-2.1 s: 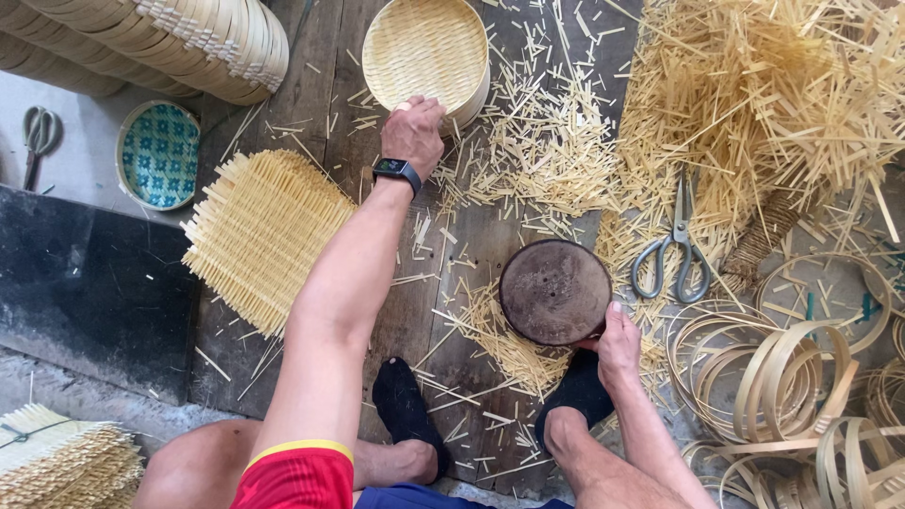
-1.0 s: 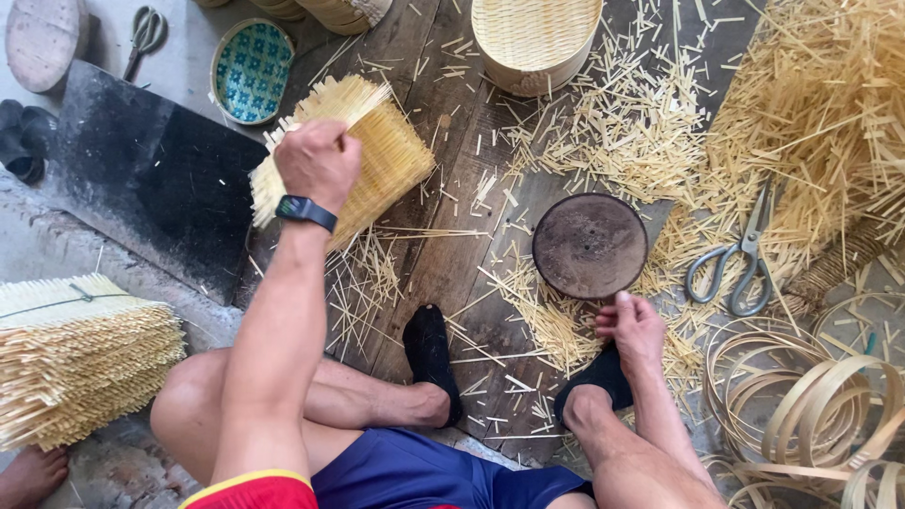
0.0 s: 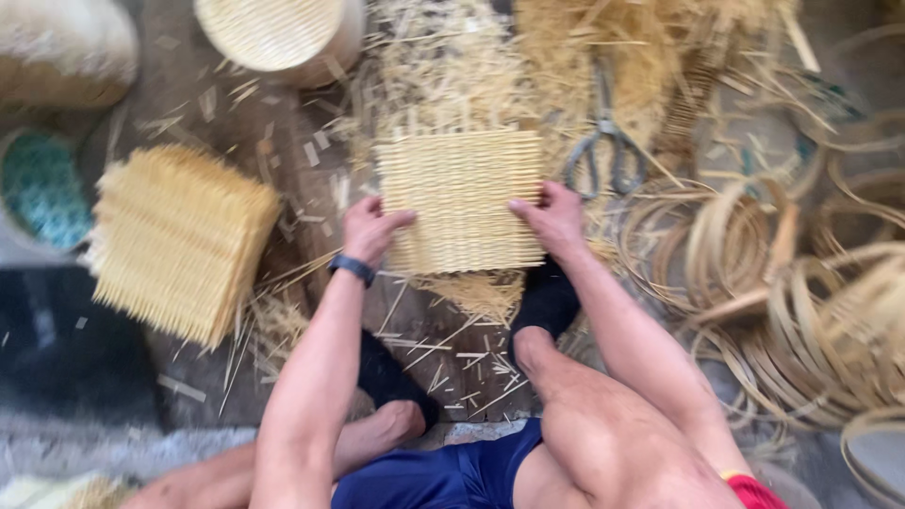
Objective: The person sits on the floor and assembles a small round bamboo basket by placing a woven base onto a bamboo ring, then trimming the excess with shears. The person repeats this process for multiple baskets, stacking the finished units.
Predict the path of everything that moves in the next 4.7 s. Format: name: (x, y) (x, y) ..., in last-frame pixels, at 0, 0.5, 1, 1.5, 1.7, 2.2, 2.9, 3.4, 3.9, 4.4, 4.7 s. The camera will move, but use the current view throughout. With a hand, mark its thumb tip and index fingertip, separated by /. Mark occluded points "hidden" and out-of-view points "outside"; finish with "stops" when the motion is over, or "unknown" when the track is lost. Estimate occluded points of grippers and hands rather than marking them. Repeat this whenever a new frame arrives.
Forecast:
square woven bamboo mat: (461, 201) (483, 198) stops
thin bamboo ring: hidden (768, 242) (792, 136) (618, 190) (583, 205) (438, 318) (481, 313) (471, 294) (468, 204) (482, 197) (483, 186)
left hand: (414, 215)/(398, 196) (375, 198)/(345, 186) (359, 198)/(334, 182) (467, 158)/(519, 156) (427, 169)/(460, 190) (388, 204)/(411, 243) (364, 223)/(420, 245) (393, 205)/(384, 234) (377, 188)/(394, 170) (424, 197)/(418, 183) (426, 188)/(419, 179)
right hand: (515, 201)/(523, 186) (727, 244)/(748, 239) (767, 171)/(763, 171) (784, 199)/(731, 200) (712, 194)/(691, 175) (465, 342)/(452, 327) (504, 238)/(504, 219) (534, 213)/(542, 257) (541, 212)/(545, 191) (542, 192)/(544, 181) (544, 182)/(546, 173)

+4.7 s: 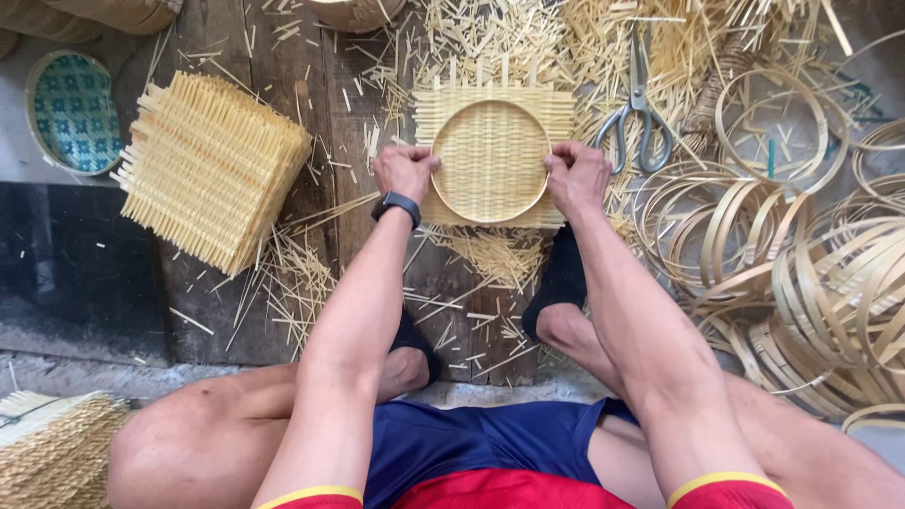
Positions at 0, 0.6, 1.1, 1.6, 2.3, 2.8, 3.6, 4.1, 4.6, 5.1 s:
dark round wooden mold: hidden hidden hidden hidden hidden hidden hidden (526, 146) (477, 187) (495, 185)
square woven bamboo mat: (492, 156) (492, 156) (492, 156) (504, 154) (500, 145) (497, 167) (494, 173) (538, 132) (534, 165) (551, 195)
thin bamboo ring: (491, 161) (494, 163) (489, 161) (503, 165) (495, 159) (495, 173) (493, 177) (530, 138) (477, 187) (495, 185)
gray metal shears: (638, 102) (638, 102) (638, 102) (638, 102) (638, 102) (638, 102) (638, 102) (638, 102) (638, 102) (619, 189)
left hand: (433, 160)/(427, 151) (437, 160)/(431, 151) (434, 163)/(425, 153) (498, 99)/(497, 93) (487, 95)/(486, 96) (492, 109)/(487, 115) (451, 140)/(450, 138) (498, 157)/(506, 126) (465, 215)/(444, 177) (511, 221)/(508, 146)
right hand: (551, 159)/(553, 152) (555, 157)/(558, 149) (552, 152)/(559, 146) (491, 217)/(486, 233) (503, 185)/(516, 199) (517, 101)/(518, 125) (487, 102)/(510, 99) (745, 148)/(753, 152) (606, 184)/(639, 164) (591, 204)/(613, 206)

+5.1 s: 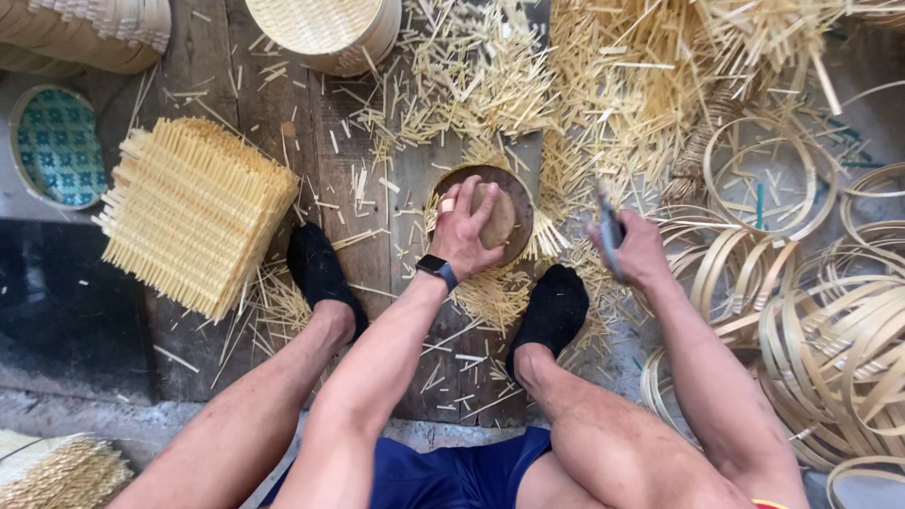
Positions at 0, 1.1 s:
square woven bamboo mat: (537, 233) (493, 293)
gray metal shears: (609, 229) (544, 199)
left hand: (500, 249)/(495, 177) (483, 265)/(501, 199)
right hand: (585, 234)/(610, 234) (569, 222)/(594, 206)

